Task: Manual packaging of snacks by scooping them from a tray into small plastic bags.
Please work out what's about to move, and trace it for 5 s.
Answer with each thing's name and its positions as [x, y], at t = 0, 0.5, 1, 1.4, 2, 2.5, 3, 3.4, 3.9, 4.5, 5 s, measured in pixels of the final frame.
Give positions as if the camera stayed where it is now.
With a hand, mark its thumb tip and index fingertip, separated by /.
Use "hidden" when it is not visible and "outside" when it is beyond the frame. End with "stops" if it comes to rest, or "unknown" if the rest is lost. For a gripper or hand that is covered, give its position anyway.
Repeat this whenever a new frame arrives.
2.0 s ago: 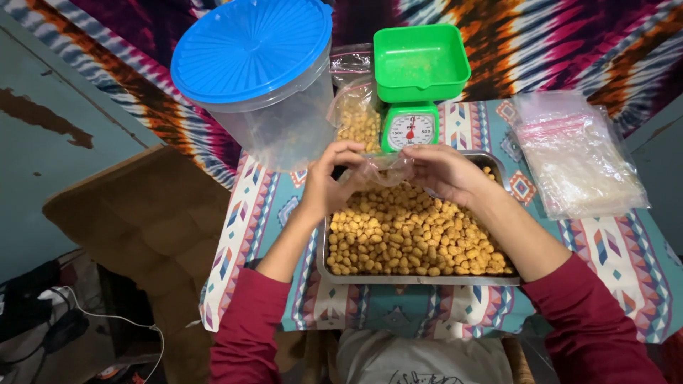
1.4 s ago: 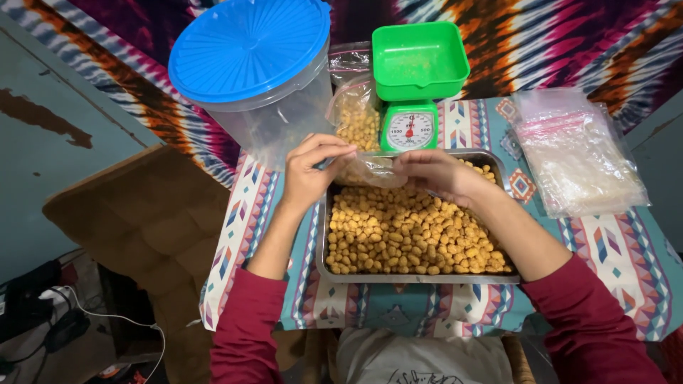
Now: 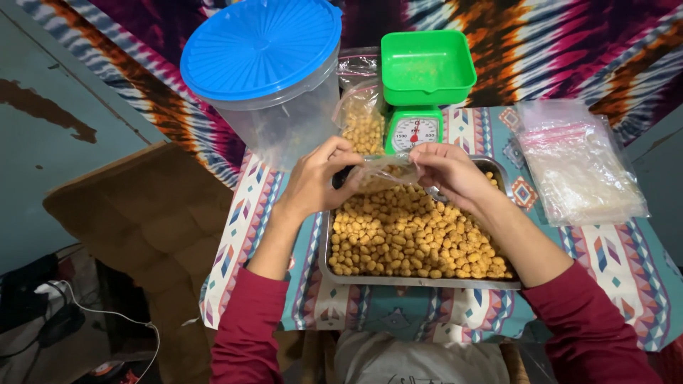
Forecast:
left hand: [362, 169]/[365, 165] [361, 176]/[363, 173] [369, 174]/[365, 169] [369, 173]/[363, 171] [366, 179]/[357, 179] [371, 177]/[362, 175] [357, 175]/[347, 166] [357, 169]/[358, 162] [362, 163]/[357, 154] [360, 160]/[354, 156] [351, 155]/[344, 148]
right hand: [415, 157]/[409, 162] [418, 150]/[415, 152] [411, 163]/[414, 150] [414, 167]/[412, 153] [421, 165]/[420, 154] [410, 158]/[412, 147] [416, 155]/[414, 152] [415, 158]/[419, 160] [417, 154]/[417, 155] [405, 165]/[409, 157] [409, 158]/[419, 140]

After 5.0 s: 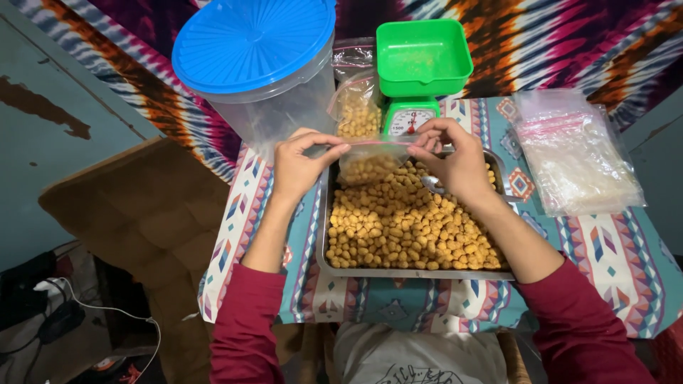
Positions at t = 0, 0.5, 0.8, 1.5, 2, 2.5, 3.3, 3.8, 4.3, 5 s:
left hand: [348, 148]/[340, 141] [344, 148]/[338, 142] [345, 151]/[339, 146] [341, 151]/[337, 148] [343, 152]/[338, 150] [344, 155]/[340, 151] [347, 156]/[344, 153] [352, 161]/[349, 153] [351, 161]/[350, 156] [356, 165]/[354, 157]
right hand: [407, 151]/[416, 132] [418, 146]/[428, 125] [413, 150]/[423, 128] [415, 146]/[425, 123] [415, 149]/[429, 129] [413, 152]/[425, 129] [413, 156]/[420, 131] [412, 158]/[421, 131] [409, 159]/[415, 129] [408, 162]/[410, 135]

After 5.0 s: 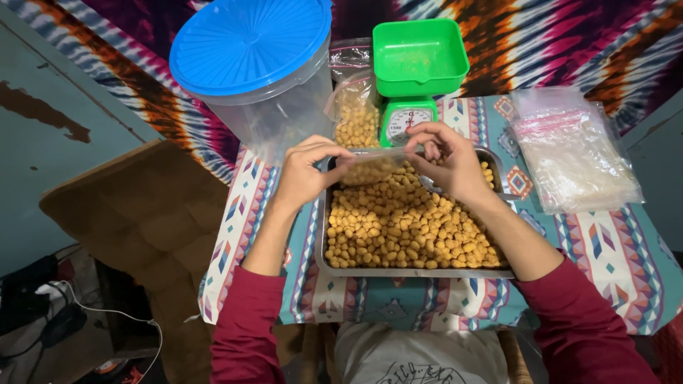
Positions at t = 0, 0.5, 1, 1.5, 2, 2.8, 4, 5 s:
left hand: [353, 165]/[351, 157] [357, 167]/[353, 159] [358, 169]/[357, 159] [368, 172]/[365, 163] [371, 173]/[369, 167] [383, 175]/[381, 170] [299, 126]/[208, 105] [272, 121]/[199, 118]
right hand: [405, 161]/[407, 135] [406, 160]/[407, 135] [406, 161]/[407, 140] [404, 164]/[404, 146] [399, 166]/[394, 142] [398, 168]/[395, 159] [401, 163]/[399, 150] [405, 163]/[400, 151]

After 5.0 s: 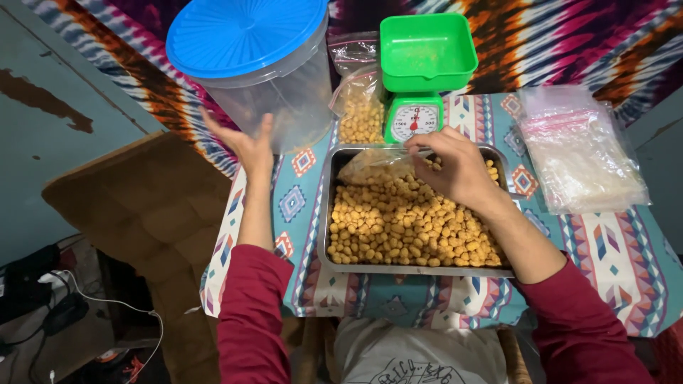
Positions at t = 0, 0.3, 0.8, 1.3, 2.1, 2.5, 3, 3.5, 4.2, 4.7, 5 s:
clear zip bag filled with snacks: [377, 169] [376, 167] [378, 161] [354, 113] [427, 132] [568, 62] [469, 88] [466, 90] [472, 87] stops
left hand: [276, 114]/[201, 110] [283, 129]/[224, 106] [379, 172]/[374, 143] [333, 94]/[334, 83] [403, 109]/[414, 100] [345, 110]/[342, 109] [354, 129]/[328, 117] [353, 127]/[340, 115] [338, 130]/[339, 116] [378, 161]/[375, 148] [379, 160]/[379, 150]
right hand: [410, 159]/[405, 148] [414, 153]/[409, 137] [419, 145]/[418, 138] [400, 151]/[394, 131] [415, 150]/[413, 131] [565, 71]/[585, 50] [471, 66]/[470, 63] [465, 97]/[477, 66] [474, 99]/[506, 57] [540, 156]/[558, 142] [553, 155]/[552, 153]

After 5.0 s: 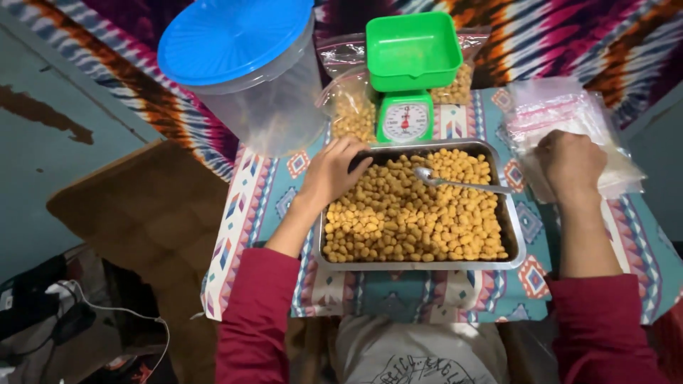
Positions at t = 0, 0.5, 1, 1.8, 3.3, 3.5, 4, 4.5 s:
empty clear zip bag: hidden [578, 142] [566, 108] [402, 137] [422, 179] [425, 181] [434, 188] [426, 204]
left hand: [369, 160]/[369, 150] [370, 160]/[368, 149] [369, 158]/[368, 152] [392, 170]/[377, 172] [401, 191]/[405, 172] [405, 190]/[409, 174] [414, 193]/[415, 181] [412, 199]/[411, 186]
right hand: [543, 148]/[543, 146] [556, 131]/[564, 95] [557, 118]/[557, 107] [393, 190]/[391, 176] [438, 180]/[422, 175] [435, 171]/[419, 171] [454, 168]/[434, 170] [445, 217]/[469, 205]

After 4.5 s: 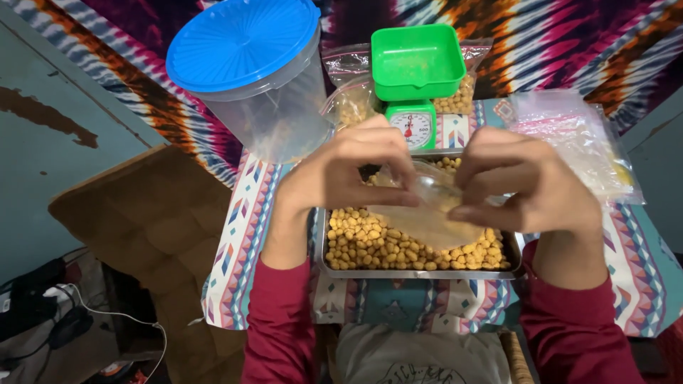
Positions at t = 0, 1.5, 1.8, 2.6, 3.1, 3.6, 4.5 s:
empty clear zip bag: [429, 209] [433, 165] [430, 156] [387, 161] [386, 207] [402, 185] [390, 189]
left hand: [415, 204]/[414, 192] [370, 107]/[381, 109] [369, 109]/[379, 96] [351, 108]/[355, 100] [414, 208]/[427, 111] [414, 230]/[437, 140] [390, 183]/[398, 172]
right hand: [447, 222]/[471, 211] [475, 107]/[482, 116] [465, 101]/[468, 83] [437, 141]/[438, 145] [390, 170]/[397, 163] [412, 185]/[394, 176] [483, 200]/[501, 187]

